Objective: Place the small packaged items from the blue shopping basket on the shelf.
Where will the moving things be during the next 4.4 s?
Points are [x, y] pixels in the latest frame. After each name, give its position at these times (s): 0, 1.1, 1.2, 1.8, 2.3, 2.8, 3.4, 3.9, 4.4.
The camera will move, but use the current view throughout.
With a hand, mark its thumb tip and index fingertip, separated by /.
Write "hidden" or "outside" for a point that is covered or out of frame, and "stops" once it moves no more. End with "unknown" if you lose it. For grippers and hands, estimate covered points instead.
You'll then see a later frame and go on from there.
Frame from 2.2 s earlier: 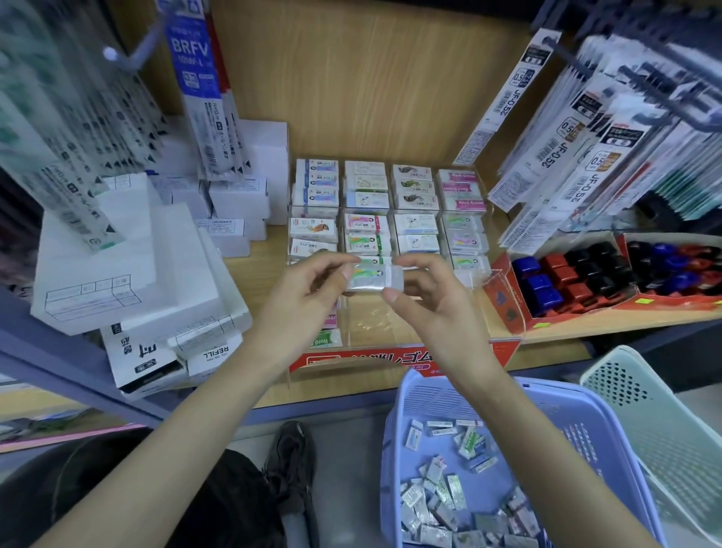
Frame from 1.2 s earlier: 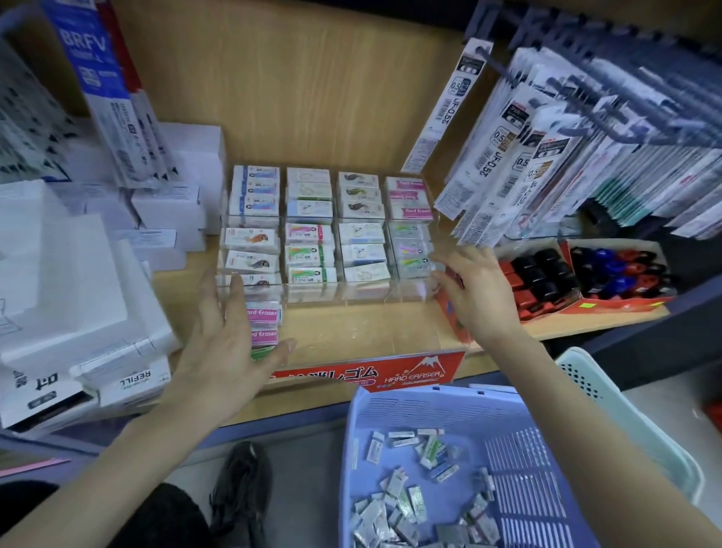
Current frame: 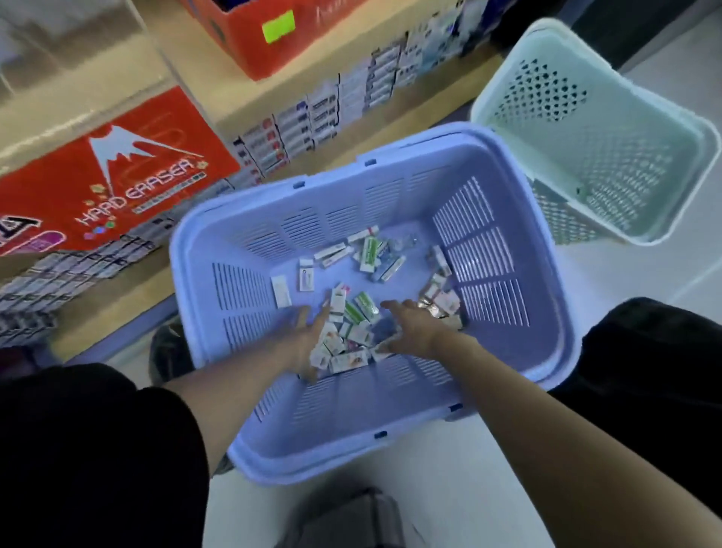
green Hard Eraser packs: [363, 307] [347, 309] [351, 307] [368, 285] [292, 298] outside outside outside outside
white eraser with orange picture: hidden hidden hidden hidden [252, 337] outside outside outside outside
mint green eraser in picture sleeve: hidden hidden hidden [302, 355] [190, 407] outside outside outside outside
left hand: [318, 377]/[326, 300] [338, 339]/[325, 323] [333, 337]/[325, 322] [329, 299]/[323, 306] [218, 307]/[211, 321] outside unknown
right hand: [382, 345]/[383, 301] [349, 327]/[346, 317] [355, 323]/[349, 318] [370, 294]/[359, 291] [273, 307]/[268, 323] unknown

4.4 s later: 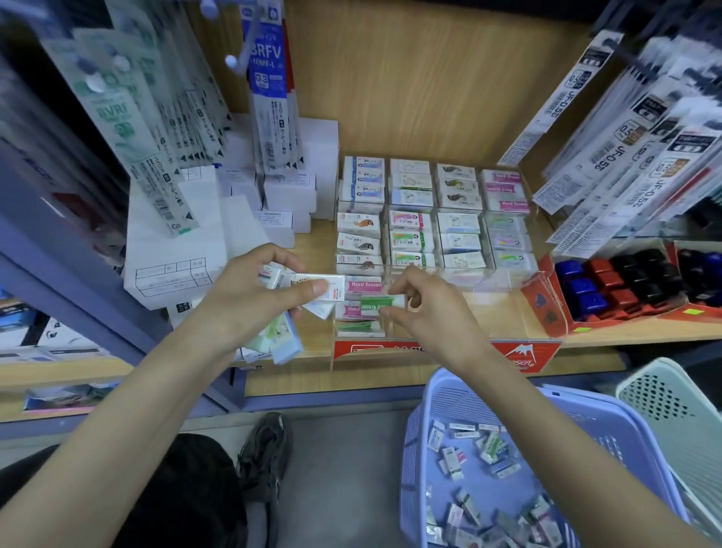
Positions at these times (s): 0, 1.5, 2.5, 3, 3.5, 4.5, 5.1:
green Hard Eraser packs: [380, 304] [354, 308] [352, 307] [351, 307] [354, 307] hidden hidden
white eraser with orange picture: [320, 287] [327, 283] [334, 282] [334, 279] [334, 278] [393, 292] [371, 245]
white and pale blue eraser: [319, 307] [325, 304] [330, 303] [331, 299] [332, 297] [381, 310] [346, 286]
light blue eraser in white sleeve: [285, 341] [293, 336] [299, 336] [301, 332] [301, 330] [339, 344] [319, 329]
mint green eraser in picture sleeve: [269, 334] [273, 332] [281, 328] [282, 325] [281, 324] [323, 332] [300, 325]
left hand: [328, 280]/[308, 272] [332, 275]/[314, 267] [340, 276]/[318, 266] [339, 274]/[319, 264] [340, 270]/[321, 261] [366, 291]/[373, 278] [338, 277]/[330, 267]
right hand: [380, 306]/[391, 294] [360, 326]/[359, 316] [360, 326]/[355, 320] [360, 332]/[358, 326] [365, 318]/[366, 317] [403, 311]/[411, 282] [382, 252]/[385, 230]

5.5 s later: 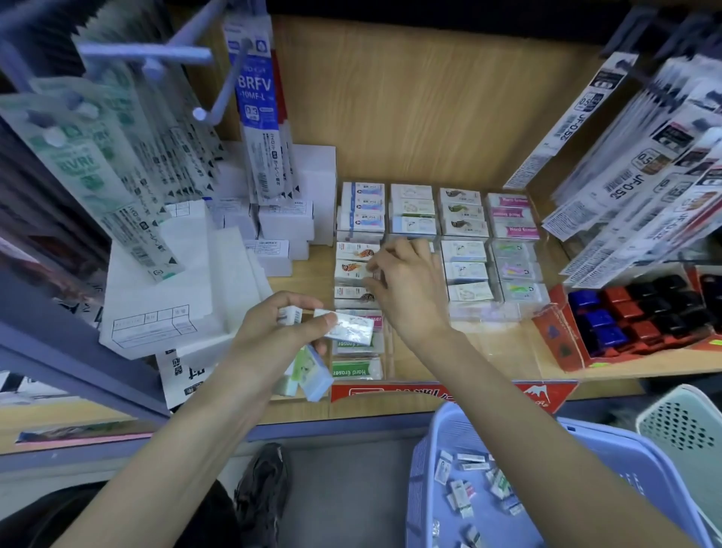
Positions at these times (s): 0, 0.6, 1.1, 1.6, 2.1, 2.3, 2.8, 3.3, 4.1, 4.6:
white and pale blue eraser: [346, 328] [359, 331] [382, 336] [477, 266] [468, 268] stops
light blue eraser in white sleeve: [315, 375] [318, 377] [334, 389] [383, 344] [428, 317] [434, 314] [457, 317] [479, 322] [482, 288] [474, 293]
mint green eraser in picture sleeve: [294, 372] [296, 370] [312, 386] [364, 341] [399, 337] [407, 341] [398, 339] [408, 365] [395, 343] [413, 339]
left hand: [338, 316]/[327, 305] [335, 291]/[340, 306] [367, 326]/[357, 318] [391, 296]/[384, 284] [422, 294]/[416, 282] [430, 293]/[425, 290] [424, 274]/[412, 282] [466, 317]/[458, 326] [424, 277]/[417, 295] [395, 294]/[406, 286]
right hand: [368, 277]/[370, 266] [374, 348]/[369, 320] [392, 348]/[392, 326] [493, 276]/[488, 265] [417, 334]/[425, 316] [437, 335]/[445, 306] [468, 330]/[469, 305] [487, 320]/[499, 308] [478, 295]/[478, 271] [461, 318]/[452, 299]

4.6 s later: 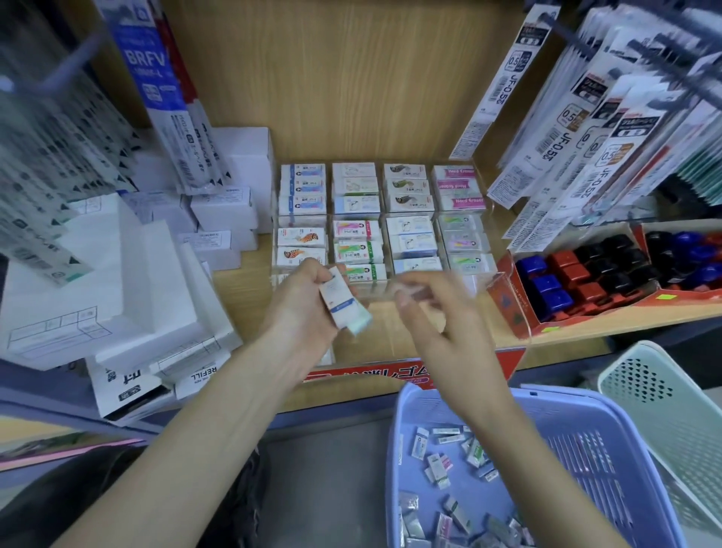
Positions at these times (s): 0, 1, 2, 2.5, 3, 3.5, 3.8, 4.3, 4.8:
white eraser with blue stripe label: [343, 299] [380, 286] [353, 307] [357, 269] stops
mint green eraser in picture sleeve: [357, 321] [362, 313] [340, 333] [297, 304] [314, 315] [418, 318] [419, 312] [410, 306] [413, 309]
left hand: [335, 276]/[347, 267] [350, 277]/[368, 254] [329, 305]/[337, 286] [277, 279]/[284, 259] [300, 289]/[310, 271] [341, 296]/[346, 280] [311, 302]/[308, 272] [313, 320]/[314, 288] [436, 453]/[452, 452]
right hand: [394, 295]/[387, 277] [414, 287]/[384, 297] [359, 320]/[363, 296] [379, 270]/[376, 253] [314, 358]/[320, 315] [428, 335]/[436, 320] [430, 332]/[435, 307] [426, 303]/[426, 296] [541, 433]/[523, 417]

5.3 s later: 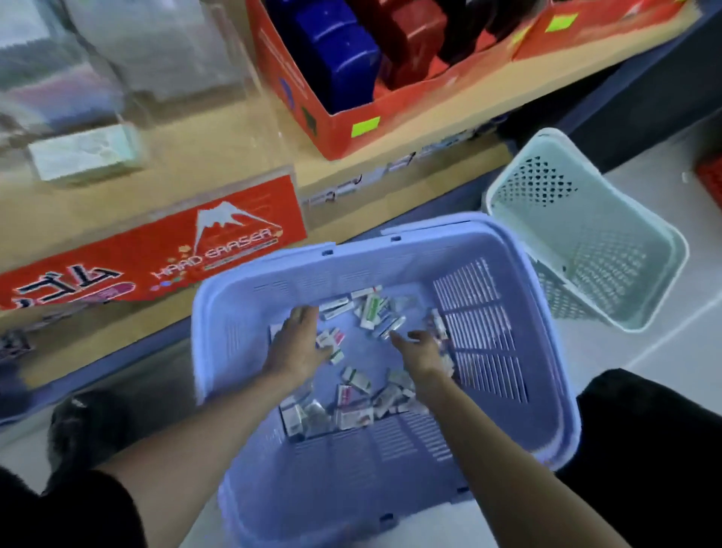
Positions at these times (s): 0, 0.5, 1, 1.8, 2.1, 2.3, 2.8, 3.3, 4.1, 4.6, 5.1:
green Hard Eraser: [371, 311] [362, 311] [356, 317] [343, 330] [347, 344] [316, 381] outside outside outside outside outside
green Hard Eraser: hidden hidden hidden hidden [295, 316] [256, 340] outside hidden outside outside outside
pink Hard Eraser: hidden hidden [327, 310] [328, 308] [323, 319] [294, 343] outside outside outside outside outside
blue Hard Eraser: hidden hidden hidden hidden hidden [342, 374] outside hidden hidden outside outside
pink Hard Eraser: hidden hidden hidden hidden hidden [346, 432] [134, 531] hidden hidden hidden hidden
translucent blue eraser: hidden hidden hidden hidden hidden [353, 466] outside outside outside hidden hidden
left hand: [328, 346]/[316, 313] [340, 333]/[328, 316] [327, 326]/[332, 325] [326, 331]/[330, 327] [322, 353]/[328, 335] [292, 397]/[305, 348] outside outside outside outside outside
right hand: [390, 334]/[407, 338] [368, 302]/[383, 329] [355, 301]/[358, 308] [346, 318]/[336, 311] [354, 336]/[345, 306] [326, 362]/[314, 342] outside/[24, 357] outside unknown

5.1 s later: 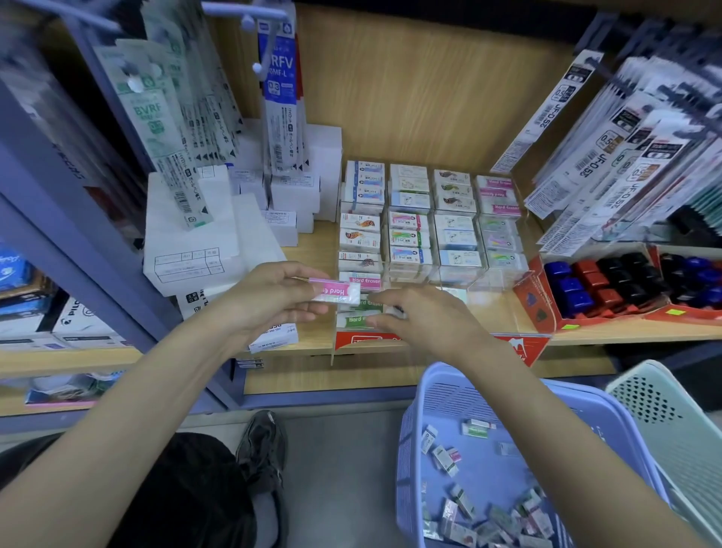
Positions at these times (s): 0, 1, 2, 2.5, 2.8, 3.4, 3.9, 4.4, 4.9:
pink Hard Eraser: [335, 292] [350, 322] [364, 310] [370, 304] stops
blue Hard Eraser: [415, 298] [392, 309] [408, 290] [404, 281] [392, 286] [365, 280] stops
pink Hard Eraser: hidden hidden [437, 336] [444, 347] [435, 333] [418, 308] [412, 297] [412, 295] [395, 297]
translucent blue eraser: hidden hidden [442, 362] [453, 373] [443, 358] [426, 332] [402, 319] [374, 282] [334, 267]
left hand: [324, 289]/[332, 280] [379, 297]/[362, 277] [405, 300]/[399, 287] [379, 270]/[386, 290] [344, 270]/[351, 288] [350, 285]/[350, 281] [400, 328]/[396, 313] [363, 281]/[374, 277] [325, 267]/[328, 264]
right hand: [364, 310]/[365, 293] [355, 327]/[355, 299] [422, 279]/[424, 287] [424, 290]/[421, 266] [406, 292]/[407, 273] [416, 240]/[405, 266] [439, 256]/[417, 281] [416, 279]/[414, 268] [400, 282]/[413, 282]

